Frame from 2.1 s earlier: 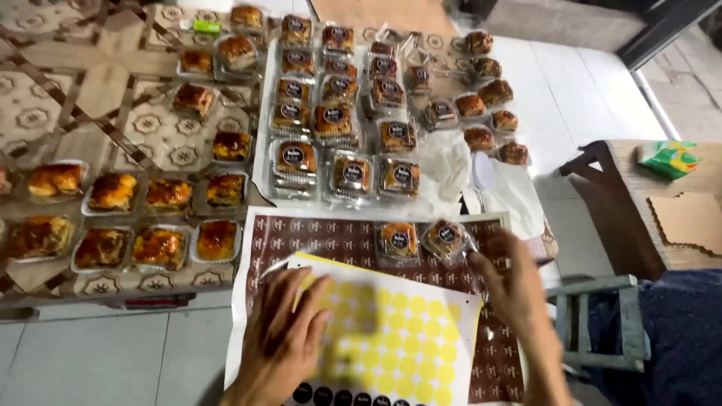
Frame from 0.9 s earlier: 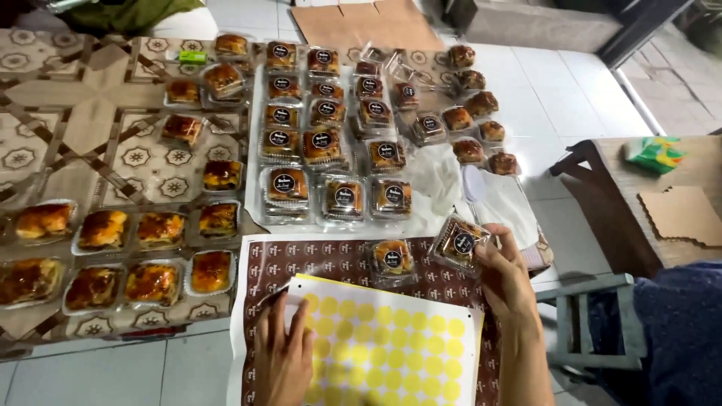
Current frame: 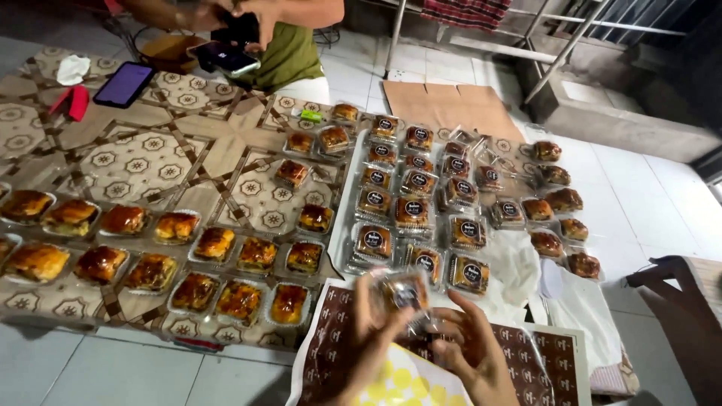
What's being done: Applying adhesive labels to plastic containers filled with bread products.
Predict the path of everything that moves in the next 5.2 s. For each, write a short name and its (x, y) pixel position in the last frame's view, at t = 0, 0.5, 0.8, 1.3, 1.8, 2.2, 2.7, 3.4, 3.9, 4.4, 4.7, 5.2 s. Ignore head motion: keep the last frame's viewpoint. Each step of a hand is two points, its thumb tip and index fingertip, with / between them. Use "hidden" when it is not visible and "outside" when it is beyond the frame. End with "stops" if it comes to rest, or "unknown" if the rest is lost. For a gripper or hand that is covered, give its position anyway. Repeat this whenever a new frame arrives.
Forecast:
labeled clear container with golden pastry: (400, 294) (392, 152) (393, 151) (388, 153) (389, 153) (392, 156) (392, 156) hidden hidden hidden hidden hidden
clear container with dark brown pastry: (456, 149) (456, 149) (456, 149) (456, 149) (450, 147) (490, 133) (502, 319) outside outside outside stops
white sticker sheet with yellow circles and black labels: (412, 389) (412, 389) (412, 389) (412, 389) (412, 389) (412, 389) (412, 389) (412, 389) outside outside outside outside
left hand: (406, 303)/(388, 271) (397, 160)/(381, 140) (398, 155)/(379, 141) (390, 154)/(369, 141) (388, 149)/(373, 139) (390, 139)/(381, 121) (464, 359)/(454, 309) outside/(397, 405) outside outside outside outside
right hand: (439, 342)/(449, 294) (496, 173)/(493, 165) (466, 146)/(472, 140) (451, 154)/(463, 146) (451, 151)/(456, 140) (495, 133)/(505, 128) (508, 332)/(507, 305) outside outside outside outside outside

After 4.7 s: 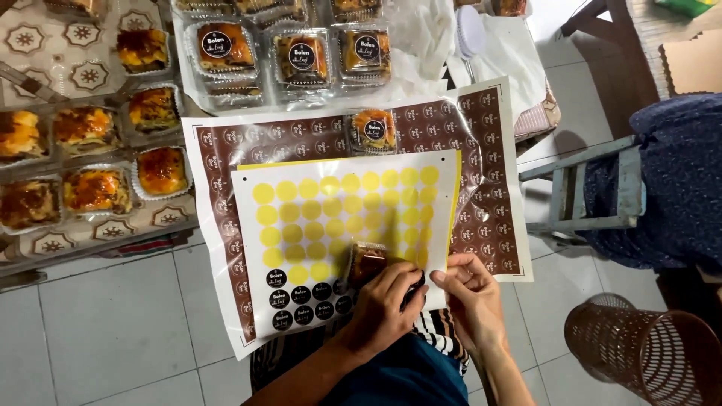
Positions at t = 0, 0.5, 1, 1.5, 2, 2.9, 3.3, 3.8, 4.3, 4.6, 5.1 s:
clear container with dark brown pastry: (367, 264) (367, 264) (367, 264) (367, 264) (367, 264) (369, 281) (372, 268) (382, 281) (369, 241) stops
round black label sticker: (419, 277) (417, 277) (415, 277) (417, 294) (400, 313) (420, 275) (423, 248) (404, 230) (392, 248) (384, 242) (381, 243)
left hand: (426, 284)/(422, 273) (423, 289)/(416, 281) (420, 287)/(418, 281) (408, 304)/(412, 302) (395, 336)/(401, 326) (346, 271)/(349, 278) (357, 276)/(347, 250) (389, 293)/(380, 265) (392, 265)/(370, 227) stops
right hand: (437, 275)/(446, 264) (438, 277)/(444, 271) (432, 281)/(438, 283) (445, 284)/(452, 279) (407, 312)/(413, 326) (426, 284)/(428, 287) (410, 273)/(428, 257) (415, 254)/(413, 239) (400, 251)/(401, 255) (391, 247)/(392, 247) (390, 244)/(395, 250)

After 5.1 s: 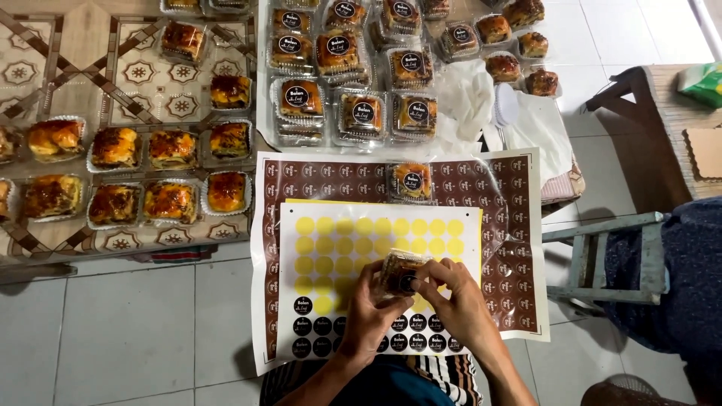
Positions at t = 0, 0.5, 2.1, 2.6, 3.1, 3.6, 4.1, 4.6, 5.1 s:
clear container with dark brown pastry: (403, 275) (404, 267) outside outside hidden hidden hidden hidden hidden
clear container with glazed pastry: (183, 41) (183, 41) (183, 41) (183, 41) (177, 40) (177, 44) (119, 68) (264, 334) (289, 322)
round black label sticker: (408, 282) (408, 276) outside outside hidden hidden hidden hidden hidden
right hand: (416, 284)/(420, 290) (413, 271)/(423, 245) outside outside (488, 196)/(482, 182) (467, 258)/(490, 235) (458, 271)/(462, 253) (322, 307)/(315, 289) (314, 307)/(306, 292)

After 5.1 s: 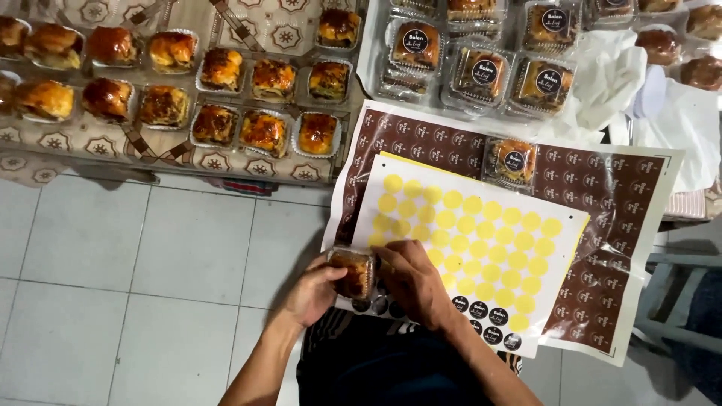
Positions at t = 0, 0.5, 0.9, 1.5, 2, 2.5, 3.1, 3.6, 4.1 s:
clear container with glazed pastry: (351, 274) (346, 273) (346, 273) (382, 249) (413, 234) (437, 228) (439, 223) (434, 225) (431, 222)
round black label sticker: hidden hidden hidden (430, 253) (463, 233) (474, 239) (451, 232) (442, 232) hidden
left hand: (350, 268)/(356, 249) (336, 270)/(352, 251) (336, 267)/(353, 254) (384, 264)/(384, 219) (399, 224)/(414, 205) (430, 245)/(407, 220) (448, 249)/(425, 214) (452, 247)/(431, 204) (443, 237)/(425, 207)
right hand: (380, 266)/(376, 250) (379, 274)/(369, 263) (380, 280)/(373, 275) (443, 249)/(436, 243) (476, 231)/(474, 223) (486, 243)/(491, 220) (461, 227)/(477, 209) (459, 223)/(461, 203) (448, 227)/(446, 206)

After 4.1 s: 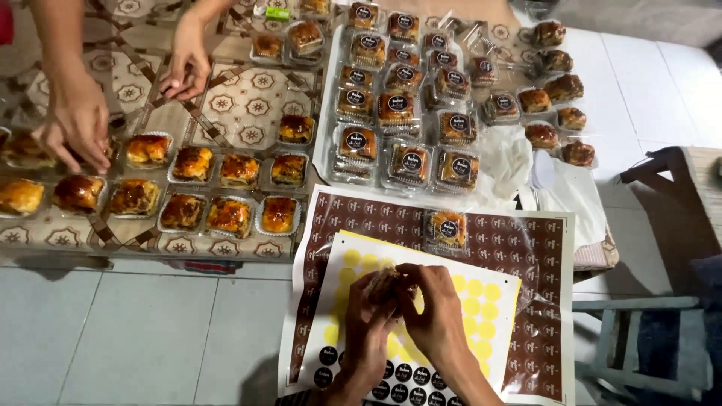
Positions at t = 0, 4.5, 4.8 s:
left hand: (397, 301)/(380, 275) (347, 389)/(353, 357) (327, 327)/(328, 304)
right hand: (401, 292)/(397, 272) (582, 329)/(600, 317) (450, 302)/(450, 288)

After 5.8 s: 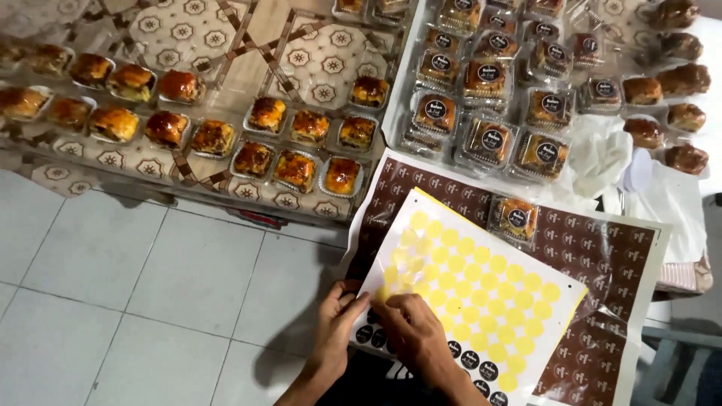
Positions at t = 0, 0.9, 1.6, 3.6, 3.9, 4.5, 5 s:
clear container with glazed pastry: (391, 6) (391, 6) hidden outside (426, 158) (479, 254) (479, 252)
white sticker sheet with yellow circles and black labels: (463, 299) (477, 295) (471, 298) (475, 262) stops
round black label sticker: hidden hidden hidden hidden (489, 270) (516, 264) (493, 257)
left hand: (368, 294)/(364, 286) (376, 290)/(371, 272) (378, 283)/(366, 266) outside (399, 134)/(424, 146) (479, 248)/(492, 230) (469, 253)/(488, 228)
right hand: (379, 313)/(374, 300) (385, 309)/(385, 295) (384, 310)/(380, 295) (492, 272)/(487, 264) (500, 268)/(506, 267) (532, 259)/(525, 257) (505, 247)/(503, 239)

